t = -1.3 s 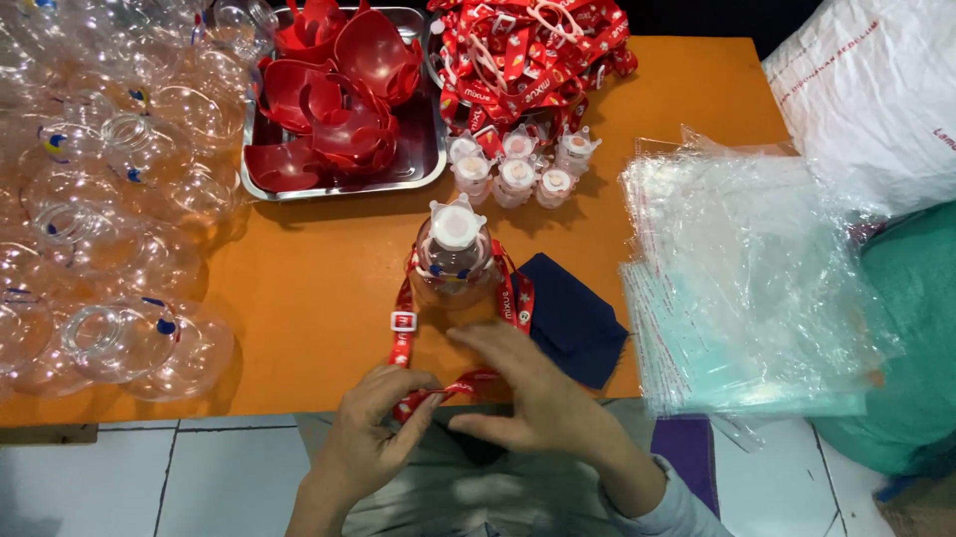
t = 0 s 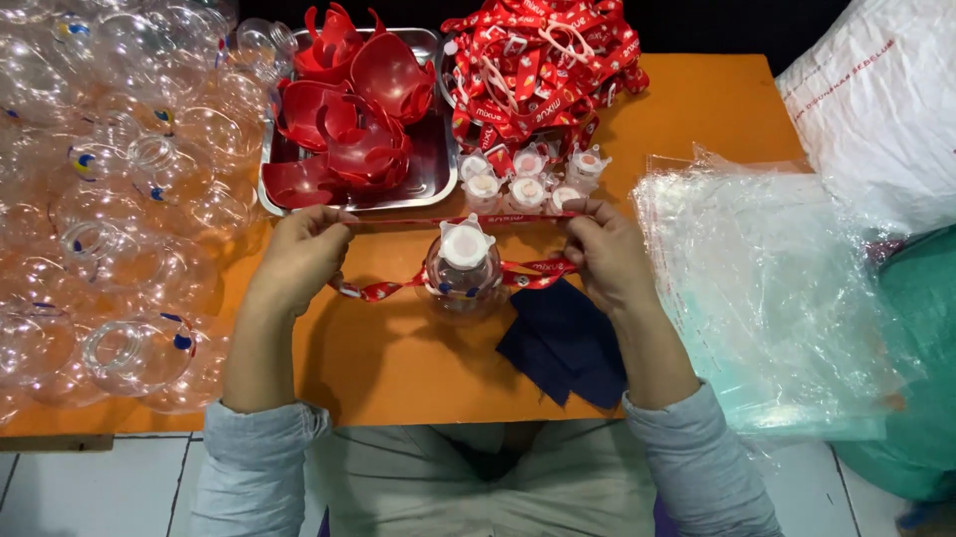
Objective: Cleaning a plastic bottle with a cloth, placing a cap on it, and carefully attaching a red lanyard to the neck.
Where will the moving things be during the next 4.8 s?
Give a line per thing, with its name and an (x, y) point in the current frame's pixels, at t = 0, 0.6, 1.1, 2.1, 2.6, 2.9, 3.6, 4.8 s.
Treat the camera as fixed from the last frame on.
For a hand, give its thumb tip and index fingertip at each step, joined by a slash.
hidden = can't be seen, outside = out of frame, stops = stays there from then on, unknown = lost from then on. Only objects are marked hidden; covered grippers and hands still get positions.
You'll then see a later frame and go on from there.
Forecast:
red printed lanyard: (485, 246) (499, 297) (481, 314) (459, 316) (457, 313) (459, 309) (463, 310) (476, 303)
left hand: (346, 235)/(358, 226) (390, 319)/(391, 300) (444, 339)/(446, 332) (455, 330)/(436, 308) (473, 338)/(451, 305) (452, 322)/(442, 306) (450, 316)/(423, 302) (501, 301)/(444, 205)
right hand: (564, 228)/(561, 203) (523, 315)/(529, 289) (488, 335)/(489, 313) (486, 339)/(464, 327) (469, 332)/(469, 305) (462, 331)/(473, 298) (478, 323)/(474, 320) (515, 279)/(522, 224)

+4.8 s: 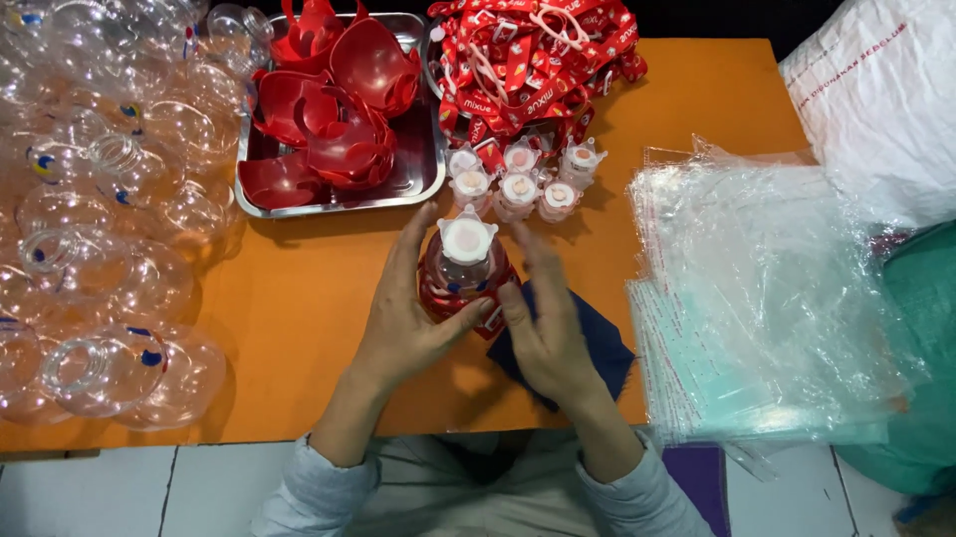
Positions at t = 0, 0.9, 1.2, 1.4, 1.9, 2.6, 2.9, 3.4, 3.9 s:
left hand: (492, 306)/(430, 204) (470, 344)/(450, 231) (462, 325)/(447, 233) (463, 322)/(441, 238) (461, 324)/(437, 245) (454, 328)/(408, 258) (455, 372)/(438, 336) (626, 409)/(634, 384) (741, 279)/(736, 219)
right hand: (506, 284)/(513, 224) (459, 340)/(527, 239) (466, 310)/(520, 243) (465, 309)/(521, 246) (464, 314)/(533, 244) (502, 362)/(544, 302) (602, 390)/(608, 357) (801, 377)/(846, 353) (734, 314)/(808, 281)

